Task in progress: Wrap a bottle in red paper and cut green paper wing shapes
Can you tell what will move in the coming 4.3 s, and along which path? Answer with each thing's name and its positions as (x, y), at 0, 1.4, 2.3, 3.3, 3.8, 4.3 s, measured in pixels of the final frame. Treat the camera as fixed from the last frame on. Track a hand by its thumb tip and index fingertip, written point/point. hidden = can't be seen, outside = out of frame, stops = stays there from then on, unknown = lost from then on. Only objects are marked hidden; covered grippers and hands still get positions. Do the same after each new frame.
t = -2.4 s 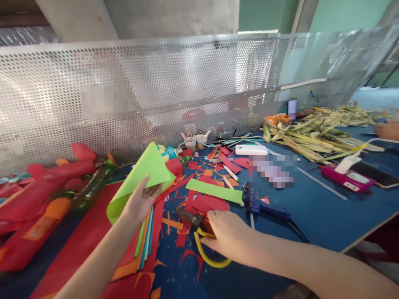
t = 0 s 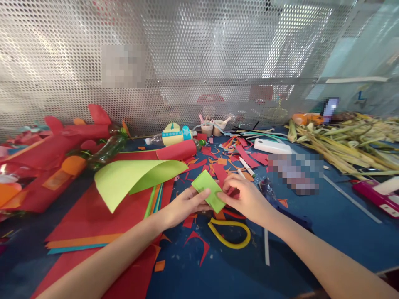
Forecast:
yellow and red scissors: (223, 226) (223, 226) (223, 226) (223, 226) (223, 226) (218, 216)
green paper strip: (209, 191) (211, 183) (215, 185) (215, 184) (207, 184) (192, 170)
left hand: (211, 188)/(219, 188) (204, 178)/(205, 178) (208, 181)/(206, 181) (207, 180)/(206, 182) (204, 178)/(202, 179) (191, 166)/(188, 166)
right hand: (218, 194)/(225, 197) (220, 185)/(225, 190) (227, 176)/(227, 180) (227, 174)/(234, 185) (225, 184)/(229, 193) (226, 224)/(230, 216)

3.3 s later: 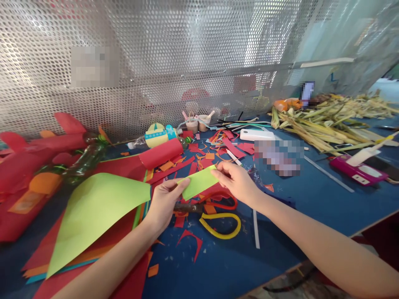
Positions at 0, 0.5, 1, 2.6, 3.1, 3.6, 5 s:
yellow and red scissors: (211, 214) (211, 214) (206, 213) hidden hidden hidden (221, 212)
green paper strip: (200, 182) (192, 183) (175, 171) (172, 185) (169, 194) stops
left hand: (192, 179)/(191, 181) (189, 177)/(188, 178) (174, 167)/(173, 168) (161, 187)/(181, 170) (177, 184)/(179, 185) (177, 187)/(182, 185) (174, 187)/(179, 184)
right hand: (211, 170)/(220, 180) (210, 180)/(216, 187) (216, 218)/(220, 210) unknown

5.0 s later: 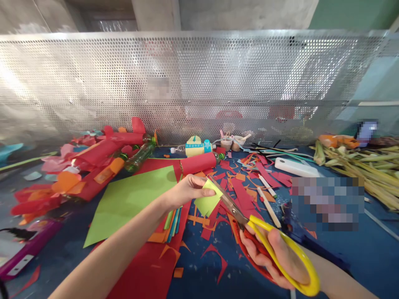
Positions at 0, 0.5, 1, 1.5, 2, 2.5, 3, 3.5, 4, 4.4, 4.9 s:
yellow and red scissors: (257, 234) (256, 231) (255, 227) (247, 203) (252, 212) (252, 212) (252, 212) (252, 212) (252, 212) (247, 203) (261, 209)
green paper strip: (209, 199) (208, 198) (212, 206) (213, 209) (227, 211) (230, 209) (231, 211) (231, 210) (232, 209) (215, 185) (207, 172)
left hand: (216, 195)/(220, 193) (217, 194)/(219, 193) (222, 203)/(221, 204) (228, 200)/(226, 201) (235, 210)/(235, 212) (232, 212)/(234, 212) (233, 214)/(237, 208) (233, 211)/(235, 213) (235, 210)/(235, 212) (217, 187)/(215, 189) (209, 173)/(209, 175)
right hand: (269, 225)/(248, 235) (253, 224)/(242, 244) (251, 215)/(247, 243) (248, 203)/(247, 197) (245, 202)/(245, 203) (246, 199)/(246, 199) (246, 201)/(248, 202) (247, 199)/(247, 200) (247, 197)/(247, 199) (253, 207)/(253, 204) (250, 217)/(253, 217)

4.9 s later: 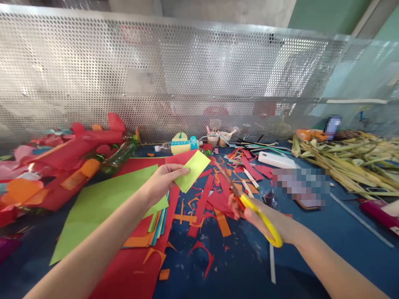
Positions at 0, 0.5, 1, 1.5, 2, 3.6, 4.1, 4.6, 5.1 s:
yellow and red scissors: (244, 203) (239, 212) (239, 210) (239, 208) (240, 209) (237, 213) (235, 190) (239, 187) (239, 187)
green paper strip: (192, 170) (203, 183) (204, 184) (204, 184) (203, 184) (203, 194) (207, 204) (217, 212) (220, 217)
left hand: (194, 172)/(194, 174) (203, 182)/(203, 188) (204, 184)/(205, 191) (206, 184)/(206, 193) (206, 183)/(205, 191) (207, 189)/(202, 199) (212, 202)/(211, 204) (206, 190)/(209, 192) (203, 191)/(205, 186)
right hand: (234, 212)/(238, 211) (228, 219)/(235, 219) (228, 219)/(238, 219) (227, 213)/(240, 217) (227, 215)/(236, 219) (223, 215)/(242, 221) (235, 191)/(235, 186) (227, 210)/(228, 209) (229, 212)/(226, 212)

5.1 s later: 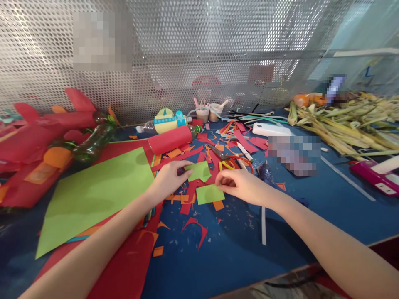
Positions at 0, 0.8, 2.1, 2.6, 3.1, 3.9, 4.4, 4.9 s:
left hand: (192, 171)/(194, 165) (206, 206)/(207, 202) (204, 203)/(208, 204) stops
right hand: (219, 188)/(217, 189) (221, 191)/(218, 192) (221, 199)/(218, 201) (216, 204)/(220, 204) (218, 203)/(219, 205) (215, 199)/(219, 201) (219, 198)/(219, 200) (222, 196)/(218, 199)

